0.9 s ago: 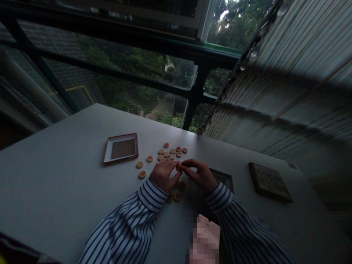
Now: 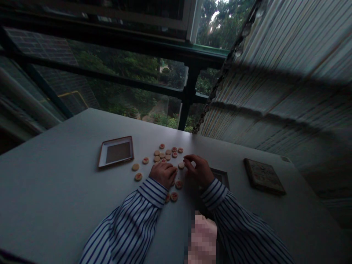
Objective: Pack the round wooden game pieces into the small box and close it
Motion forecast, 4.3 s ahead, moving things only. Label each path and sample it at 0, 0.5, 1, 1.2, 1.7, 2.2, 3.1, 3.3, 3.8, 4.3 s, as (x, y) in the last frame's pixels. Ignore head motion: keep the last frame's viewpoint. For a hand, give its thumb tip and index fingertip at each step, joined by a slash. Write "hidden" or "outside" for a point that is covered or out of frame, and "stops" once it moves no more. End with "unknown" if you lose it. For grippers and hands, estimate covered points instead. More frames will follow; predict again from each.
left hand: (177, 171)/(177, 170) (177, 170)/(177, 171) (177, 169)/(176, 168) (176, 169)/(176, 168) (176, 168)/(176, 164) (178, 168)/(178, 161) (179, 167)/(179, 161) (177, 166)/(177, 160) (175, 164)/(177, 159) (173, 163)/(174, 158)
right hand: (186, 161)/(183, 158) (187, 162)/(184, 159) (183, 166)/(181, 165) (183, 168)/(180, 167) (181, 165)/(180, 164) (180, 164)/(179, 164) (182, 163)/(180, 161) (182, 164)/(179, 159) (180, 168)/(178, 160) (183, 165)/(182, 160)

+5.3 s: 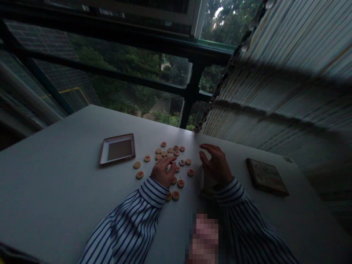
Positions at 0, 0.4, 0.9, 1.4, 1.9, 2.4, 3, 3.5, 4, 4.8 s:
round wooden piece with red character: (188, 161) (188, 161) (188, 161) (187, 162) (183, 160) (181, 163) (182, 162) (182, 161) (189, 162) hidden
left hand: (175, 163)/(177, 158) (175, 163)/(178, 159) (176, 164)/(178, 159) (176, 165)/(179, 160) (178, 166)/(180, 159) (181, 166)/(182, 160) (179, 165)/(179, 158) (176, 161)/(176, 158) (168, 156)/(168, 153) (156, 155)/(155, 152)
right hand: (201, 153)/(198, 147) (191, 160)/(190, 156) (188, 163)/(186, 164) (188, 163)/(188, 164) (185, 162)/(182, 160) (185, 163)/(180, 163) (185, 165)/(181, 159) (183, 165)/(181, 159) (190, 162)/(190, 161) (188, 159)/(187, 153)

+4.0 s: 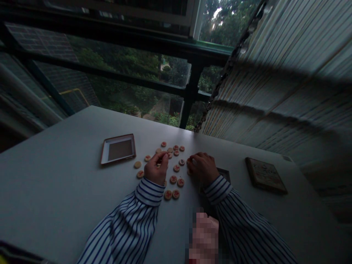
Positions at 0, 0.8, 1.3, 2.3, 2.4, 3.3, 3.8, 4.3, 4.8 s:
round wooden piece with dark character: hidden (158, 170) (158, 170) (159, 168) (159, 168) (159, 163) (160, 162) (161, 164) (159, 166)
left hand: (168, 155)/(168, 153) (156, 154)/(155, 151) (148, 161)/(149, 158) (161, 172)/(161, 169) (161, 172)/(161, 169) (160, 165)/(160, 161) (159, 163)/(161, 160) (160, 165)/(162, 162) (161, 170)/(161, 161)
right hand: (189, 161)/(190, 161) (188, 159)/(187, 153) (171, 166)/(169, 160) (169, 170)/(166, 165) (169, 170)/(166, 166) (170, 169)/(166, 165) (168, 168)/(164, 162) stops

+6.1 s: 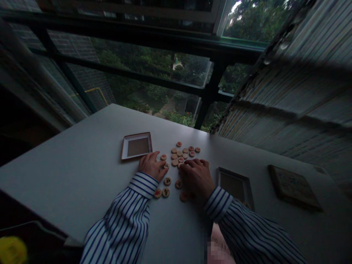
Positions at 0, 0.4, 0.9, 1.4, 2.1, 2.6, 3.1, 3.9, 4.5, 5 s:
round wooden piece with dark character: (180, 165) (180, 165) (180, 162) (179, 163) (180, 164) (180, 164) (180, 165) (210, 173) (224, 180) (222, 180)
left hand: (166, 168)/(165, 163) (167, 167)/(166, 160) (177, 169)/(177, 158) (179, 168)/(180, 159) (180, 168)/(180, 160) (181, 169)/(180, 161) (181, 169)/(180, 161) (210, 177)/(208, 167) (225, 186)/(221, 177) (222, 183)/(218, 178)
right hand: (182, 170)/(181, 169) (181, 169)/(181, 170) (183, 165)/(181, 162) (184, 162)/(180, 163) (185, 163)/(180, 161) (186, 166)/(182, 162) (205, 162)/(199, 159) (239, 175)/(229, 171) (231, 180)/(224, 177) (227, 184)/(222, 181)

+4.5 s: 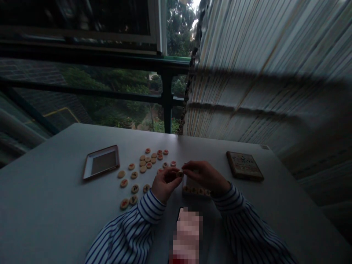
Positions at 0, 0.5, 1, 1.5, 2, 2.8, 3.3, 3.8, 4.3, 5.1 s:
left hand: (182, 178)/(179, 172) (181, 177)/(178, 173) (179, 174)/(178, 174) (179, 175)/(178, 174) (177, 173)/(176, 173) (177, 173)/(177, 173) (179, 175)/(178, 172) (180, 175)/(178, 172) (182, 182)/(182, 176) (182, 190)/(185, 178)
right hand: (185, 172)/(181, 171) (182, 176)/(180, 175) (182, 178)/(180, 177) (182, 176)/(179, 176) (182, 175)/(179, 174) (183, 175)/(178, 175) (183, 174)/(179, 174) (182, 179)/(179, 174) (189, 178)/(188, 177) (187, 181)/(189, 180)

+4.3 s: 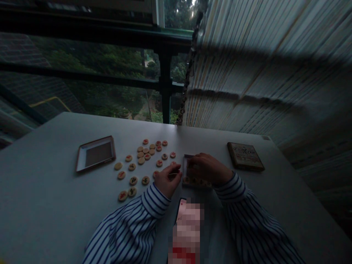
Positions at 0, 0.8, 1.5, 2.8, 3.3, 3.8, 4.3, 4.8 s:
left hand: (183, 174)/(182, 167) (182, 181)/(185, 169) (182, 180)/(186, 169) (182, 179)/(184, 169) (175, 166)/(174, 162) (150, 167)/(148, 161) (126, 188)/(125, 180) (132, 193)/(130, 187)
right hand: (190, 170)/(189, 168) (188, 172)/(190, 171) (189, 173)/(189, 173) (190, 172)/(190, 171) (192, 160)/(190, 160) (194, 158)/(190, 155) (178, 169)/(175, 166) (148, 191)/(147, 186)

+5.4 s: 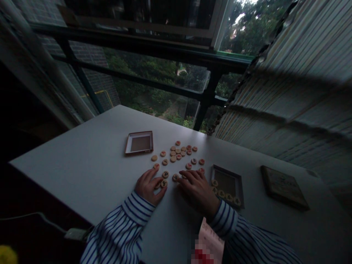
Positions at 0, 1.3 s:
round wooden piece with dark character: (163, 183) (187, 175)
left hand: (163, 186)/(162, 179) (188, 178)/(188, 172)
right hand: (181, 188)/(176, 180) (214, 175)/(209, 167)

